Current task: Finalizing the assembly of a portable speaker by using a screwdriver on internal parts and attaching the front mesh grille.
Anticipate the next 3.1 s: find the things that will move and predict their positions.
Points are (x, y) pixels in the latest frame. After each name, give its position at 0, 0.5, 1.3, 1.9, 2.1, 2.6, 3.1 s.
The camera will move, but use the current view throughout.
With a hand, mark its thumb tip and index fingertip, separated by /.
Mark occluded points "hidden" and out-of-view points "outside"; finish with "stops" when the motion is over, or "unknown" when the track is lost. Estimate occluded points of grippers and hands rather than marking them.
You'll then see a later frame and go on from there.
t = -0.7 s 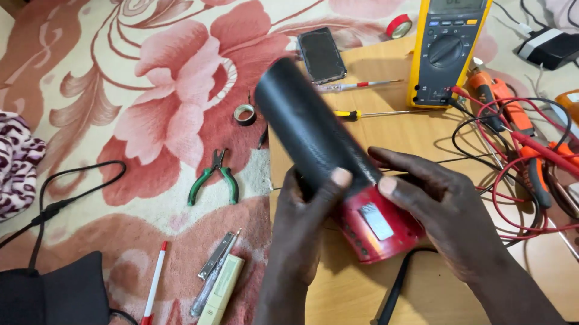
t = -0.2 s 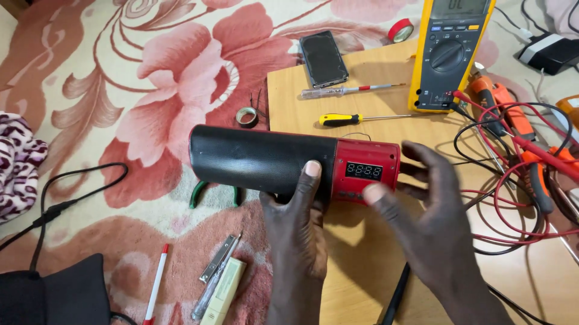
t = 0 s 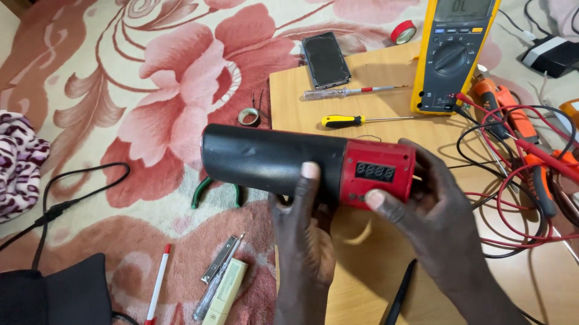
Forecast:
black and red cylindrical speaker: (308, 166) (307, 164) (294, 163) stops
left hand: (311, 169)/(285, 153) (297, 168)/(286, 153) (290, 164)/(270, 156) (289, 164)/(270, 158) (290, 164)/(268, 156) (290, 164)/(271, 157) (289, 164)/(273, 159)
right hand: (376, 196)/(401, 146) (410, 171)/(410, 146) (391, 183)/(395, 162) (382, 192)/(396, 171) (382, 191)/(396, 170) (383, 188)/(398, 163) (381, 188)/(392, 168)

